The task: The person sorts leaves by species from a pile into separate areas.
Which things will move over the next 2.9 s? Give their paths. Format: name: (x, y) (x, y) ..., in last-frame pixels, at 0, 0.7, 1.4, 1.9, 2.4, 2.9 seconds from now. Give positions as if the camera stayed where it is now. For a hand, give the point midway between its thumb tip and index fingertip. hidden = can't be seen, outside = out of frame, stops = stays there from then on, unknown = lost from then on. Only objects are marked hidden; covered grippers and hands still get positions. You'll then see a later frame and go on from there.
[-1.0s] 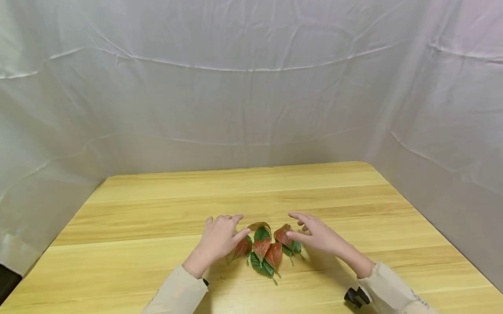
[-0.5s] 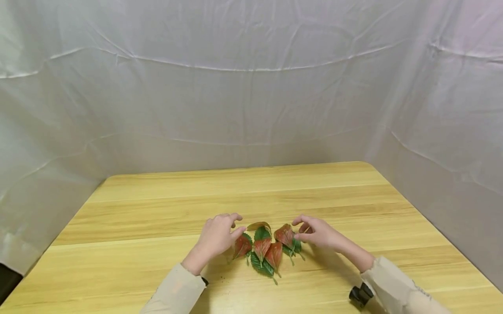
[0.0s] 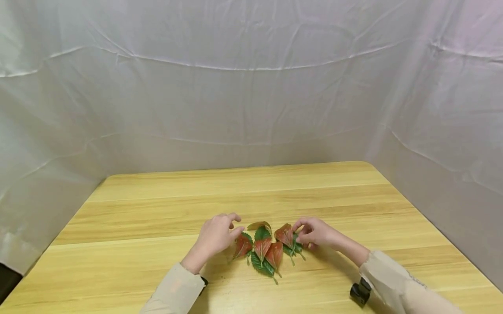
curled red leaf: (259, 224) (259, 224) (259, 224) (262, 224) (259, 217) (255, 207)
left hand: (244, 225) (251, 226) (256, 218) (259, 218) (257, 210) (251, 203)

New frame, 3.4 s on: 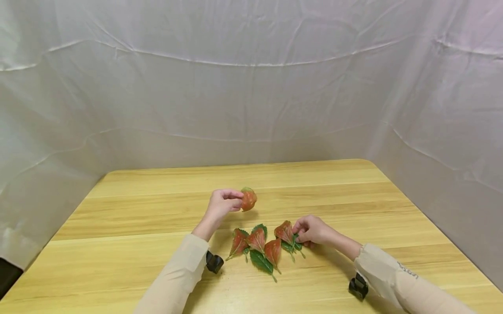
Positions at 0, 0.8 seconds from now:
curled red leaf: (248, 199) (231, 198)
left hand: (244, 200) (229, 197)

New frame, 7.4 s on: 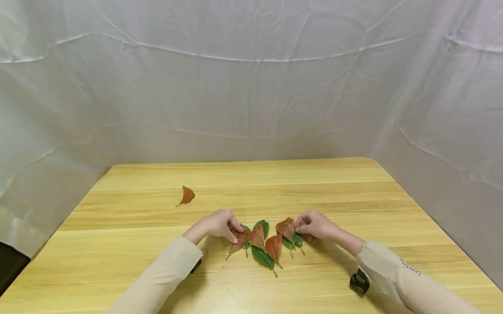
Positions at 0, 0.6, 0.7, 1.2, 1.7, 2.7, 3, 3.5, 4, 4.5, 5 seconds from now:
green leaf: (287, 242) (287, 242) (287, 242) (286, 241) (291, 231) (293, 202) (289, 196) (281, 193) (277, 191) stops
right hand: (297, 230) (293, 229) (291, 228) (287, 231) (288, 227) (294, 204) (290, 198) (285, 191) (281, 190) (280, 189) (286, 191)

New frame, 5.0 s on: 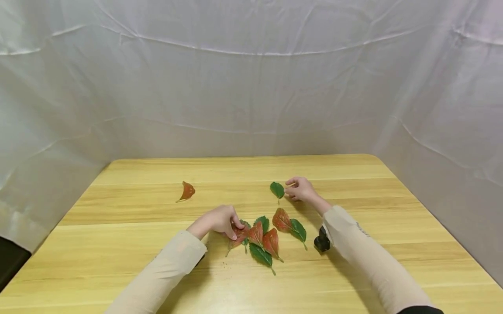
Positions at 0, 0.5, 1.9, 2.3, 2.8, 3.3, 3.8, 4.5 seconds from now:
left hand: (242, 233) (242, 233) (242, 233) (242, 234) (242, 233) (243, 231) (250, 217) (268, 207)
right hand: (287, 188) (295, 192) (302, 222) (300, 227) (299, 231) stops

